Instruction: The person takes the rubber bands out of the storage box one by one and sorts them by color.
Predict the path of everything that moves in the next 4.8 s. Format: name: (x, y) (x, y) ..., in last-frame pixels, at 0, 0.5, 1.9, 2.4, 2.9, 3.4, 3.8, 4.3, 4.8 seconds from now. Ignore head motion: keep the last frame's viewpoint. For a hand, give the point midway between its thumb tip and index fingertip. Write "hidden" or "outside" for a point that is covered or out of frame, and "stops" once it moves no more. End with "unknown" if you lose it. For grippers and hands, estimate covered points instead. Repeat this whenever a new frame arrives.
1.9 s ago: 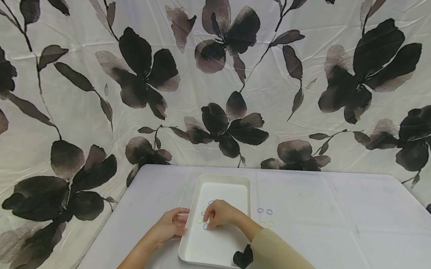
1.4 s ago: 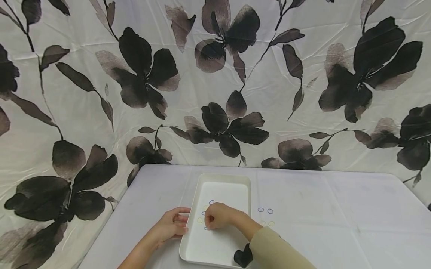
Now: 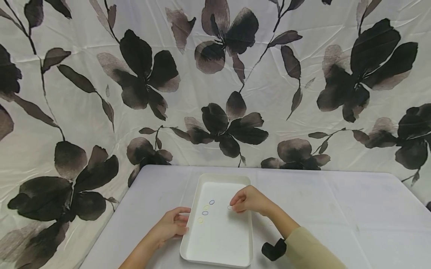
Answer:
blue rubber band: (230, 207) (249, 203) (278, 211) stops
right hand: (225, 206) (245, 202) (272, 210) (273, 206) (261, 195) (245, 190) (233, 191) (223, 197) (212, 200)

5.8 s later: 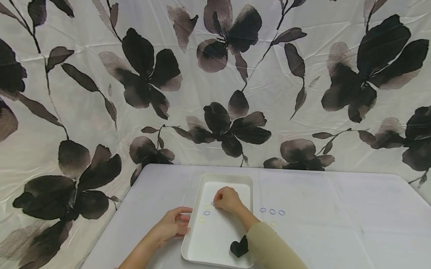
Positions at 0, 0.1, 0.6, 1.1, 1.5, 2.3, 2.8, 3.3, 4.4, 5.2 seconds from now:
blue rubber band: (213, 203) (213, 204) (216, 202) (218, 200) (218, 198) (232, 193) (245, 191) (264, 190) (287, 203) (290, 211)
right hand: (209, 202) (209, 203) (212, 200) (213, 198) (212, 197) (226, 194) (239, 191) (257, 189) (279, 201) (281, 209)

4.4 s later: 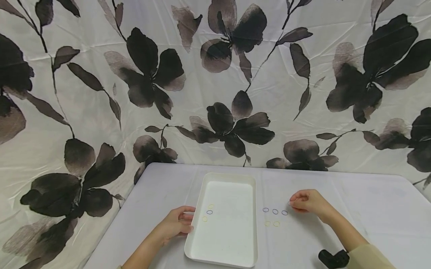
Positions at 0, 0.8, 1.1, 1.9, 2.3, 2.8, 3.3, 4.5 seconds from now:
blue rubber band: (290, 203) (293, 212) stops
right hand: (282, 202) (284, 210) (284, 210) (274, 192) (258, 186) (244, 188) (230, 193) (203, 215)

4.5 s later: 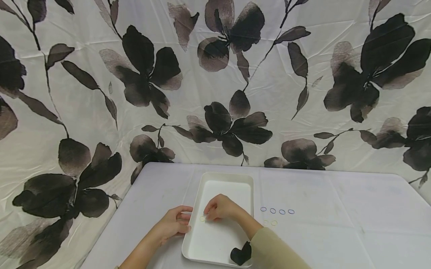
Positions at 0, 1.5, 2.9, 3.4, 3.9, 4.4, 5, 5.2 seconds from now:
yellow rubber band: (203, 219) (206, 218) (230, 210) (238, 208) (246, 209) (255, 211) (267, 213) (268, 215)
right hand: (201, 215) (202, 214) (224, 206) (233, 205) (241, 205) (250, 206) (261, 209) (262, 210)

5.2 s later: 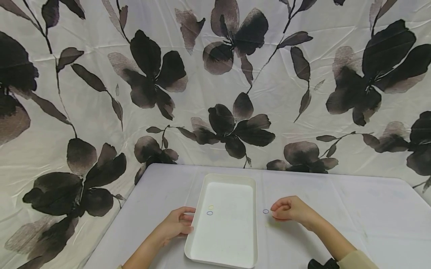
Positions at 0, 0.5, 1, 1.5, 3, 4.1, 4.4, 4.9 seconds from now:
yellow rubber band: (271, 216) (276, 220) (282, 223) (284, 224) stops
right hand: (265, 211) (270, 216) (275, 220) (277, 221) (273, 204) (243, 193) (235, 194) (222, 198)

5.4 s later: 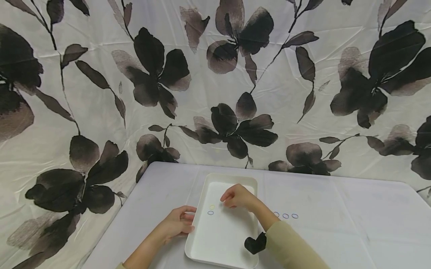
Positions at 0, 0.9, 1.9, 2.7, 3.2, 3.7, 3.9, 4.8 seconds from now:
yellow rubber band: (212, 207) (212, 207) (215, 210) (221, 209) (230, 207) (242, 208) (248, 208) (273, 214)
right hand: (217, 202) (208, 204) (209, 207) (217, 207) (225, 206) (237, 206) (242, 206) (267, 210)

